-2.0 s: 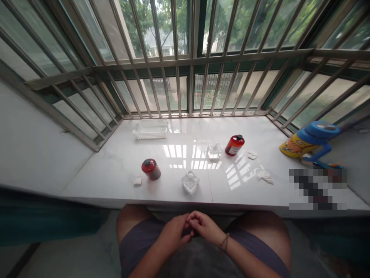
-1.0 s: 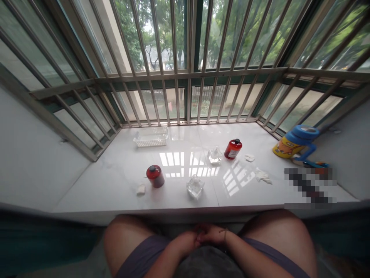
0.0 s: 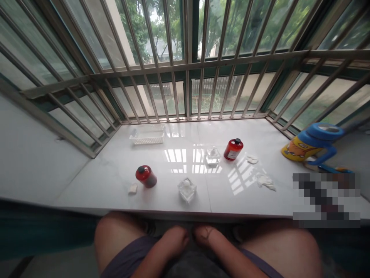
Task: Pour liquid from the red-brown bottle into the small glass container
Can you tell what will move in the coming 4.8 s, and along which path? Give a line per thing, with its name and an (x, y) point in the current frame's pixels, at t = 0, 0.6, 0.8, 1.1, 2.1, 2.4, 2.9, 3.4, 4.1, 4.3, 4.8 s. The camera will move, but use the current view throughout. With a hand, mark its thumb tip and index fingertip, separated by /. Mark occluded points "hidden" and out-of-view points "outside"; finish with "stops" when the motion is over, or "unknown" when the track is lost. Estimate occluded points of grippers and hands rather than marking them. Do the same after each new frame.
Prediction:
small square glass container: (187, 191) (190, 191) (192, 195) (193, 196) stops
clear lid with white wick: (187, 187) (190, 188) (193, 190) (194, 191) (198, 196) (198, 196) (196, 196) stops
left hand: (190, 241)/(189, 244) (193, 198)/(186, 182) (196, 207)/(194, 187) stops

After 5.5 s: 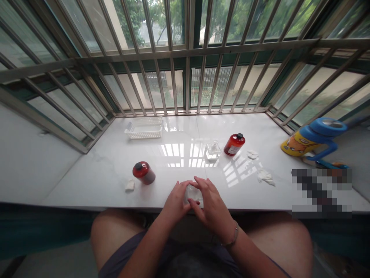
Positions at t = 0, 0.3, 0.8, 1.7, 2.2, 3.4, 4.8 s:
clear lid with white wick: (194, 192) (196, 191) (196, 190) (198, 189) (206, 193) (212, 200) (254, 159)
left hand: (194, 201)/(194, 184) (194, 201)/(194, 183) (195, 200)/(194, 184) (195, 201)/(194, 183) (197, 202)/(193, 183) (197, 202)/(193, 182) (143, 201)/(144, 195)
right hand: (193, 199)/(194, 178) (196, 200)/(197, 182) (191, 204)/(190, 185) (200, 192)/(201, 178) (206, 198)/(212, 183) (212, 202)/(218, 190) (254, 161)/(256, 160)

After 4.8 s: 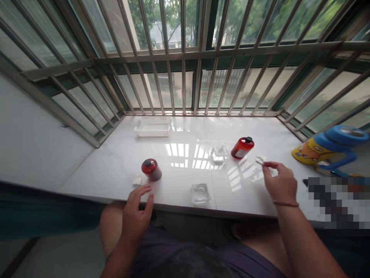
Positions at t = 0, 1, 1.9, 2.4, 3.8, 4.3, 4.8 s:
small square glass container: (201, 194) (190, 175) stops
red-brown bottle: (151, 170) (158, 181) (193, 222) (193, 224) (188, 231) (184, 226) (185, 216)
black bottle cap: (147, 163) (156, 175) (206, 214) (208, 216) (199, 222) (215, 199) (248, 178)
left hand: (151, 196)/(152, 190) (168, 186)/(154, 174) (190, 239)/(197, 212) (190, 240)/(196, 211) (185, 256)/(195, 225) (183, 252)/(191, 219) (187, 239)/(191, 206)
right hand: (263, 165)/(264, 165) (188, 182)/(192, 164) (206, 227)/(202, 213) (205, 229)/(203, 218) (202, 235)/(194, 231) (216, 203)/(208, 196) (246, 179)/(246, 178)

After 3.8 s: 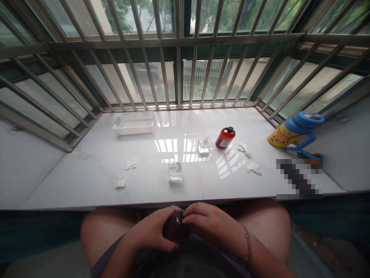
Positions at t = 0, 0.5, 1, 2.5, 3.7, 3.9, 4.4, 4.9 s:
small square glass container: (175, 172) (175, 172) (175, 172) (178, 172) (182, 177) (188, 179) (192, 186) (192, 186)
red-brown bottle: (176, 227) (172, 222) (172, 213) (155, 201) (157, 199) (161, 198) (172, 196) (173, 196)
black bottle cap: (184, 217) (199, 191) (231, 167) stops
left hand: (174, 252)/(183, 220) (172, 248)/(179, 214) (175, 235)/(178, 201) (163, 208)/(154, 188) (165, 206)/(154, 184) (168, 205)/(158, 184) (173, 206)/(169, 184) (175, 206)/(172, 184)
right hand: (189, 228)/(181, 226) (202, 195)/(194, 189) (229, 168)/(229, 167) (176, 181)/(180, 162) (178, 187)/(184, 164) (182, 191)/(190, 167) (192, 193)/(193, 171) (195, 193)/(192, 172)

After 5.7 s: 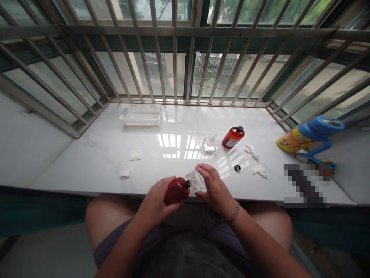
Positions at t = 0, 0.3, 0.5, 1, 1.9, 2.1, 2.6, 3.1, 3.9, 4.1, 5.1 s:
small square glass container: (196, 181) (195, 182) (195, 182) (195, 182) (194, 182) (195, 181) (202, 178) (224, 171) (213, 174) (209, 175) (203, 175)
red-brown bottle: (177, 191) (177, 191) (177, 191) (177, 192) (177, 192) (177, 192) (170, 189) (147, 183) (173, 184) (179, 183) (183, 185)
left hand: (178, 202)/(176, 179) (179, 203)/(176, 179) (179, 203)/(176, 179) (180, 204)/(176, 180) (180, 204)/(176, 180) (181, 204)/(177, 179) (176, 200)/(169, 176) (155, 189)/(145, 170) (176, 195)/(175, 169) (179, 195)/(178, 167) (186, 198)/(181, 172)
right hand: (200, 188)/(195, 167) (201, 188)/(194, 168) (202, 187)/(194, 168) (202, 186)/(192, 168) (201, 187)/(191, 169) (201, 187)/(193, 167) (198, 187)/(203, 165) (216, 180)/(228, 159) (206, 185)/(216, 160) (204, 185)/(211, 161) (208, 181)/(202, 161)

